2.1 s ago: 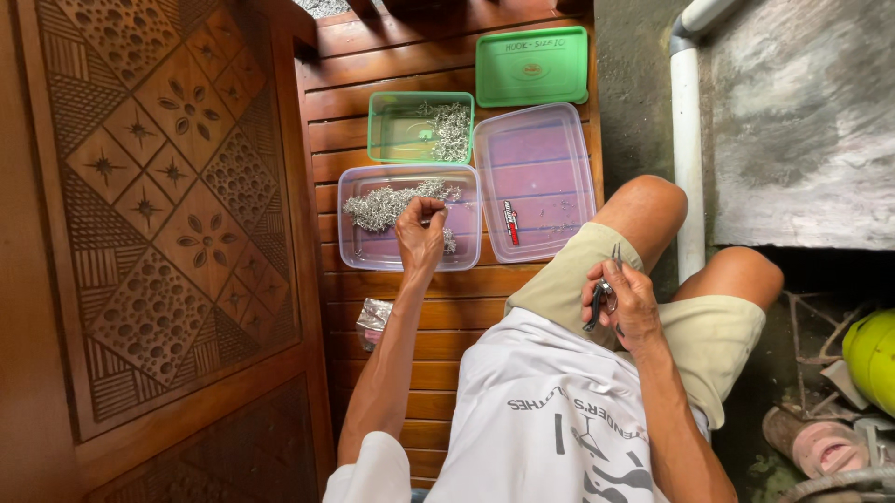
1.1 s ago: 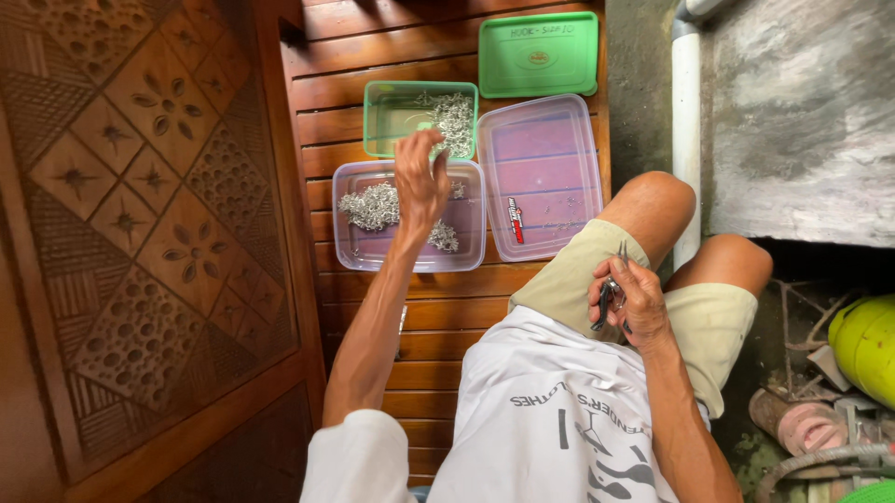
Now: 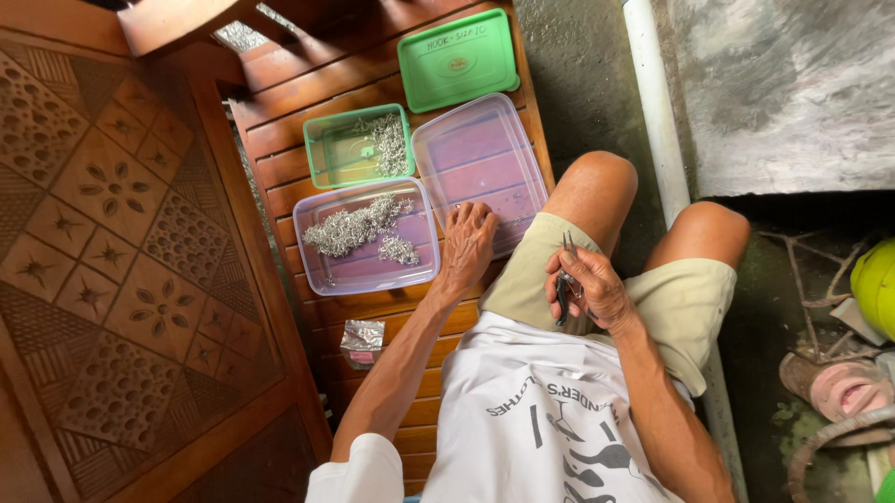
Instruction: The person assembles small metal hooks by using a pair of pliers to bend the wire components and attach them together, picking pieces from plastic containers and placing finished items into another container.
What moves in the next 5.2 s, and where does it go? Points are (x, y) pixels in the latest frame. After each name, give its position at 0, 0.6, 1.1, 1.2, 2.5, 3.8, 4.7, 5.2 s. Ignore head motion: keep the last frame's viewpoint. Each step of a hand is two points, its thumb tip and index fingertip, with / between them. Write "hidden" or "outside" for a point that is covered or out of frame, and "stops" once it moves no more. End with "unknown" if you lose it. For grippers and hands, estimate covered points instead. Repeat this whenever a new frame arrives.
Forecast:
black-handled pliers: (565, 275) (564, 276) (566, 280) (566, 279) (554, 317) (551, 351) (547, 341) (545, 341)
small metal wire hook: hidden hidden hidden hidden (533, 296) (539, 322) (536, 311) (534, 308)
left hand: (493, 230)/(493, 229) (495, 228)/(496, 229) (493, 229)/(494, 227) (492, 230)/(493, 227) (532, 291)/(532, 293) (538, 323)/(543, 317) (534, 312)/(536, 309) (535, 308)/(536, 303)
right hand: (563, 251)/(548, 268) (562, 252)/(547, 269) (563, 255)/(549, 271) (564, 254)/(550, 270) (538, 312)/(554, 321) (539, 341)/(540, 372) (534, 332)/(537, 363) (532, 330)/(534, 361)

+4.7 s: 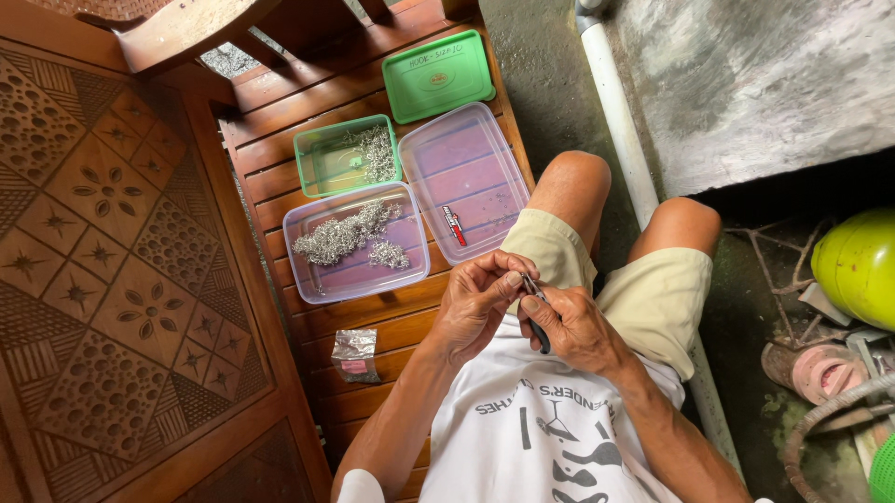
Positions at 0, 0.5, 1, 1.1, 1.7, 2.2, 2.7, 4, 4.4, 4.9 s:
small metal wire hook: (524, 275) (522, 275) hidden hidden hidden hidden hidden (504, 259) (514, 267) (511, 264)
left hand: (523, 273)/(524, 271) (523, 272)/(524, 269) (406, 249)/(408, 247) (388, 244)/(387, 242) (402, 224)/(403, 224) (388, 228)/(389, 230) (408, 225)/(406, 224) (500, 263)/(498, 254) (509, 274)/(507, 265) (504, 269)/(504, 261)
right hand: (523, 296)/(529, 329) (522, 297)/(525, 329) (528, 283)/(530, 317) (525, 281)/(527, 313) (520, 277)/(523, 309) (517, 273)/(523, 309) (517, 273)/(522, 310) (517, 287)/(524, 317) stops

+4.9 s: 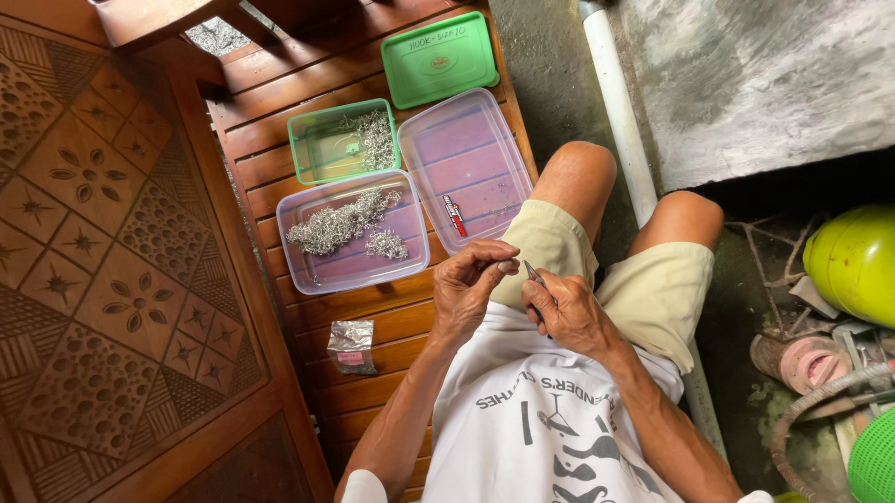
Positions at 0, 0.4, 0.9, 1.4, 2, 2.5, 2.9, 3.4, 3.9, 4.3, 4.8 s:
black-handled pliers: (541, 291) (541, 291) (543, 295) (538, 298) (545, 293) (537, 292) (535, 282) (540, 270) (539, 268) stops
small metal wire hook: (519, 257) (522, 262) (525, 265) (521, 268) (527, 268) (523, 256) (521, 249) (522, 243) (519, 239) stops
left hand: (511, 262)/(512, 254) (519, 267)/(516, 259) (520, 267)/(517, 263) (518, 269)/(512, 269) (514, 258)/(522, 274) (517, 252)/(517, 264) (518, 249)/(515, 260) (519, 242)/(518, 249) (514, 240)/(513, 245) stops
right hand: (525, 283)/(531, 313) (524, 285)/(531, 314) (524, 286)/(531, 315) (519, 288)/(528, 319) (529, 286)/(543, 315) (524, 281)/(528, 316) (518, 272)/(522, 305) (531, 256)/(545, 266) (528, 254)/(543, 266) (523, 252)/(532, 270) (525, 254)/(536, 263)

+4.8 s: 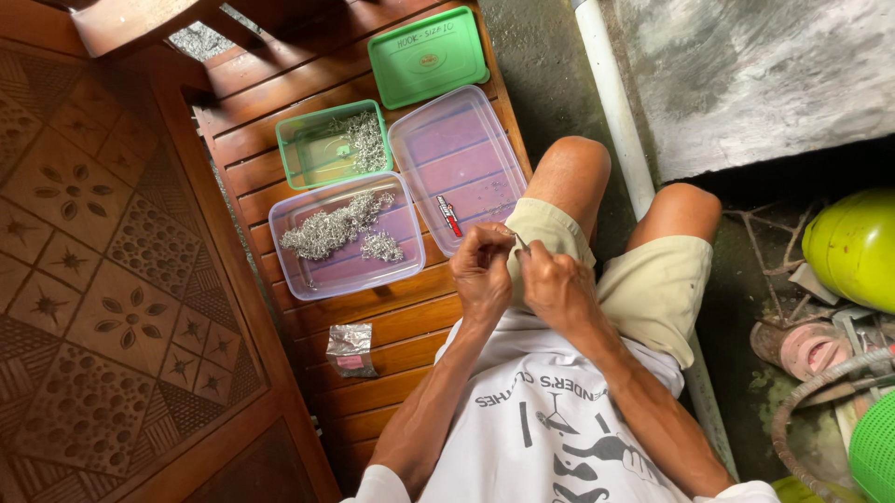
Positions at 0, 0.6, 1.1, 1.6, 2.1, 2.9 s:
left hand: (510, 237)/(510, 242) (504, 234)/(510, 243) (507, 234)/(510, 241) (499, 235)/(508, 245) (466, 225)/(471, 224) (346, 147)/(350, 144)
right hand: (521, 254)/(532, 263) (522, 251)/(532, 255) (520, 250)/(530, 261) (517, 252)/(525, 269) (513, 255)/(510, 283) (522, 241)/(515, 264)

